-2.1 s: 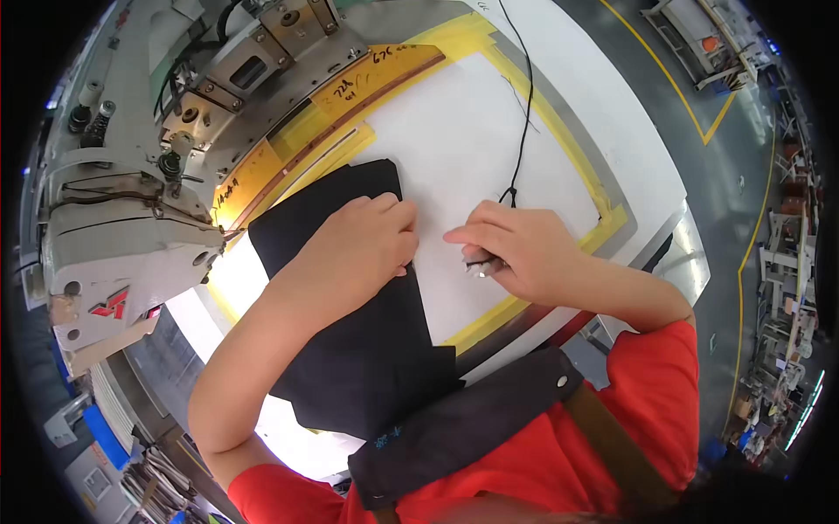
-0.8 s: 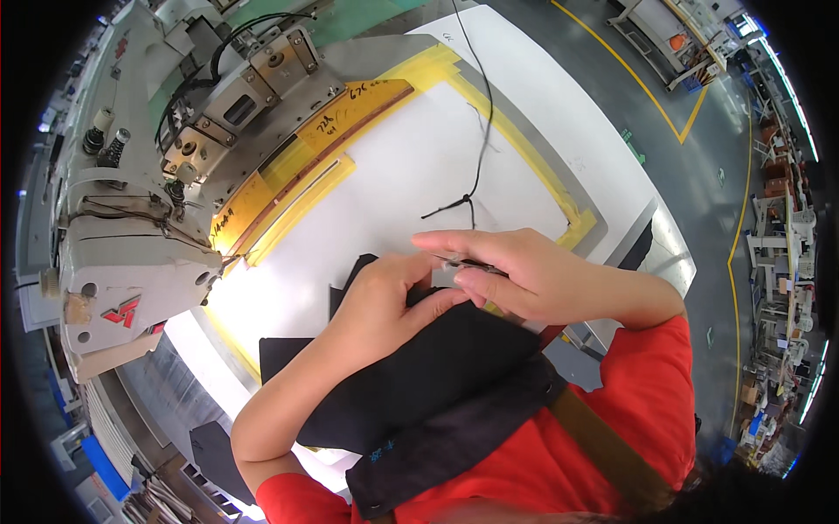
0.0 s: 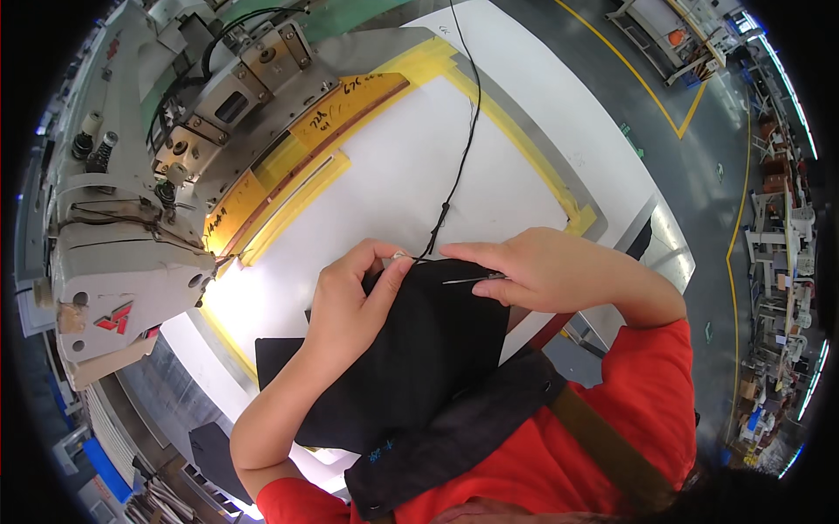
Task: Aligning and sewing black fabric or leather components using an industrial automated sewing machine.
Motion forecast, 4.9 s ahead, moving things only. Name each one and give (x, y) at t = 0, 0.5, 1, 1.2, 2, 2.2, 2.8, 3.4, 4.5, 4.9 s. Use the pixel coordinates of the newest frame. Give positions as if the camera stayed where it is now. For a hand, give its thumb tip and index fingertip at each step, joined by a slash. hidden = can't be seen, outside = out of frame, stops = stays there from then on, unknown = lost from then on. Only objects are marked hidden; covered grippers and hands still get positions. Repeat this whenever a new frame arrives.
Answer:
thread snips on a black cord: (482, 278) (445, 271) (444, 296) (437, 297) (448, 301) (451, 301) (448, 305) (452, 212) (505, 184) (505, 184)
sewn black fabric panel: (426, 327) (423, 343) (409, 359) (412, 361) (420, 369) (420, 368) (421, 367) (424, 356) (382, 284) (379, 281)
left hand: (403, 261)/(398, 260) (420, 319)/(380, 303) (398, 321)/(392, 313) (400, 324)/(395, 316) (417, 333)/(402, 325) (417, 334)/(404, 325) (421, 334)/(410, 325) (412, 325)/(408, 316) (318, 309)/(310, 268) (310, 314)/(289, 264)
right hand: (483, 286)/(446, 250) (428, 304)/(429, 274) (429, 327)/(429, 302) (424, 323)/(427, 294) (441, 326)/(452, 294) (441, 327)/(452, 295) (438, 329)/(453, 300) (447, 238)/(444, 219) (437, 266)/(413, 245) (441, 272)/(419, 248)

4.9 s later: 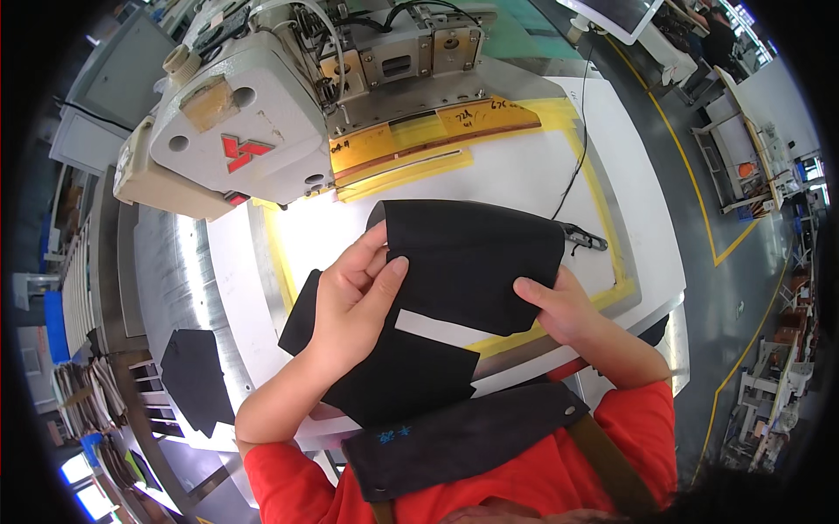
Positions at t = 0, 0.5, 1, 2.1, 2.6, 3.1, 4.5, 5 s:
sewn black fabric panel: (465, 265) (464, 268) (510, 308) (524, 265) (484, 332) (542, 325) (638, 326) hidden
sewn black fabric panel: hidden hidden hidden (679, 347) (640, 316) (697, 302) (696, 293) hidden
left hand: (400, 263)/(399, 214) (404, 264)/(421, 241) (351, 243)/(362, 197) (590, 296)/(575, 266) (580, 367)/(575, 313) (638, 364)/(632, 340) (589, 357)/(595, 333) (431, 391)/(451, 356)
right hand: (515, 280)/(498, 256) (513, 288)/(495, 264) (709, 299)/(696, 273) (589, 350)/(581, 322) (598, 313)/(609, 306) (702, 321)/(707, 317) (697, 318)/(703, 302) (556, 424)/(554, 417)

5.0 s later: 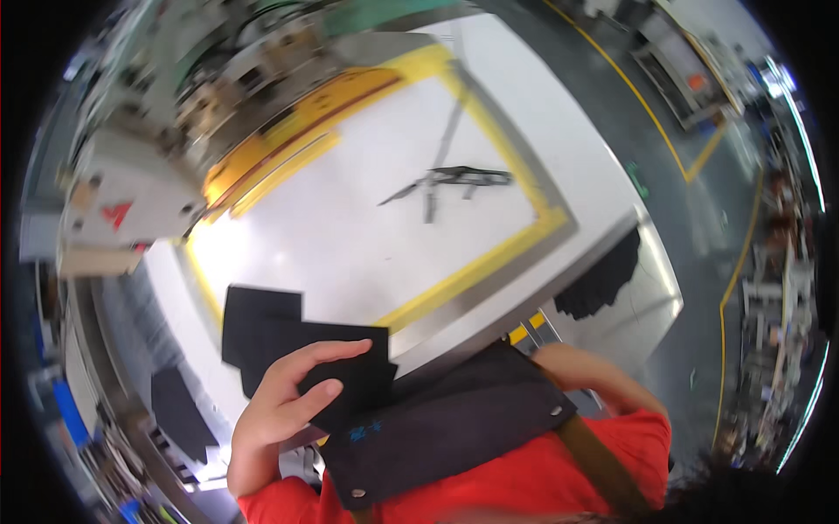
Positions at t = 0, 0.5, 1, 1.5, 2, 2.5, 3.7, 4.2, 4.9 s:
thread snips on a black cord: (469, 176) (506, 170) (503, 160) (534, 176) stops
small notched black fabric piece: (181, 413) (181, 413) (173, 412) (175, 314) (221, 261) (284, 150) (283, 139) (287, 137) (280, 143)
large notched black fabric piece: (295, 338) (315, 348) (300, 351) stops
left hand: (339, 385)/(357, 344) (318, 368)/(278, 320) (197, 386)/(180, 384) (218, 320)/(212, 321) (235, 311)/(221, 305) (304, 249)/(270, 200) (297, 250)/(268, 205) (303, 249)/(276, 203) (286, 254)/(264, 217)
right hand: (530, 387)/(528, 379) (498, 169)/(488, 154) (467, 154)/(451, 142) (235, 305)/(203, 307) (288, 213)/(273, 209) (338, 217)/(313, 175) (333, 214)/(319, 164) (342, 206)/(321, 158) (339, 216)/(321, 178)

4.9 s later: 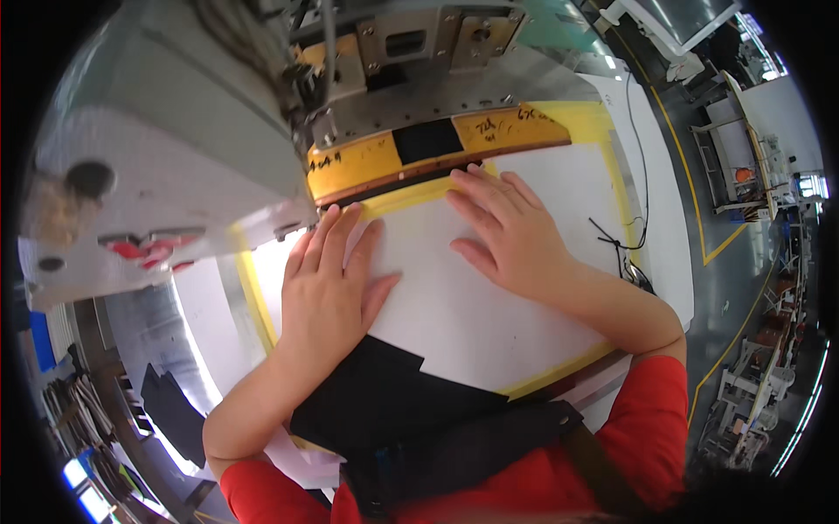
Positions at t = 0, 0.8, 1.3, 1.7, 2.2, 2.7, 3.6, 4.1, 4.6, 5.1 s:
large notched black fabric piece: (380, 393) (425, 366) (411, 251) (413, 257) (412, 251) (418, 242) (410, 248) (399, 254) stops
left hand: (384, 281)/(370, 229) (406, 339)/(408, 304) (377, 273)/(366, 229) (388, 278)/(368, 225) (386, 275)/(364, 216) (381, 279)/(359, 217) (387, 280)/(366, 221) (396, 285)/(371, 222) (396, 285)/(370, 219) (395, 283)/(365, 217)
right hand: (459, 256)/(456, 208) (473, 317)/(463, 298) (394, 189)/(416, 179) (397, 195)/(417, 183) (394, 184)/(429, 172) (468, 168)/(497, 159) (441, 239)/(436, 190) (416, 247)/(406, 195) (427, 248)/(419, 196) (430, 250)/(423, 199)

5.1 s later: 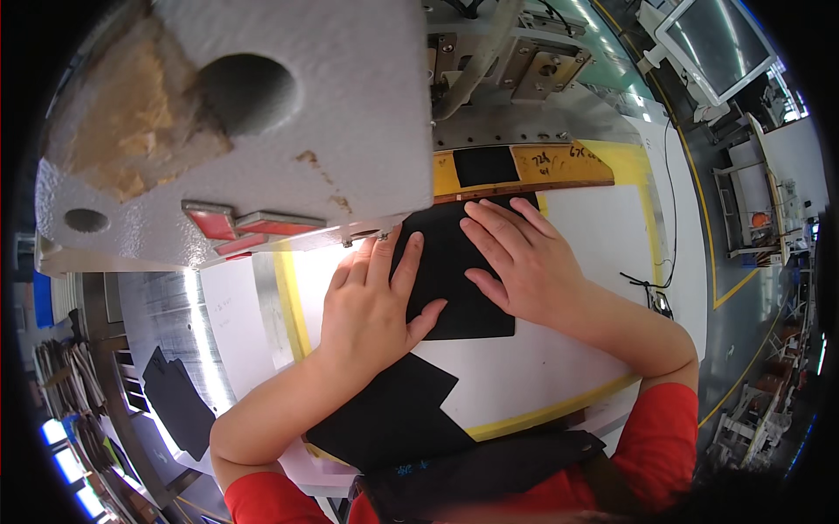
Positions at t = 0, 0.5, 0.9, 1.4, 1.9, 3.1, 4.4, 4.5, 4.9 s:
large notched black fabric piece: (446, 271) (444, 270) (439, 275) (433, 288) (444, 288) (463, 287) (455, 284) (444, 274) (451, 250)
left hand: (434, 301)/(414, 233) (428, 299)/(413, 233) (421, 297)/(405, 235) (407, 299)/(387, 242) (419, 298)/(390, 244) (487, 303)/(478, 235) (454, 325)/(458, 271) (429, 341)/(432, 298) (439, 400)/(454, 378)
right hand: (471, 273)/(470, 223) (474, 272)/(467, 221) (469, 273)/(459, 223) (473, 278)/(467, 227) (500, 281)/(493, 227) (521, 284)/(515, 229) (518, 322)/(507, 276) (501, 346)/(480, 302) (471, 301)/(449, 270)

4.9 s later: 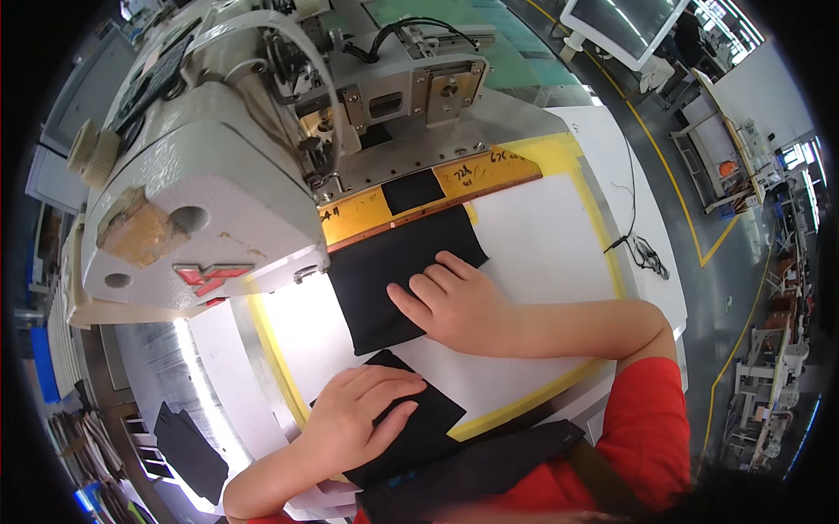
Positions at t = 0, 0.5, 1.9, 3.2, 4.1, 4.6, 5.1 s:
small notched black fabric piece: (412, 193) (357, 272) (367, 290) hidden hidden hidden hidden
large notched black fabric piece: (397, 272) (386, 360) (394, 382) hidden hidden hidden hidden
small notched black fabric piece: (191, 453) (191, 453) (191, 453) hidden (175, 454) (240, 347) (396, 225)
left hand: (409, 405)/(417, 382) (379, 311)/(401, 306) (314, 344)/(340, 317) (380, 322)/(404, 283) (194, 436)/(199, 446) (253, 326)/(257, 321) (384, 345)/(383, 305)
right hand: (426, 314)/(399, 290) (429, 410)/(396, 397) (440, 406)/(409, 396) (592, 393)/(586, 390) (364, 347)/(347, 347) (322, 335)/(301, 333) (459, 235)/(441, 217)

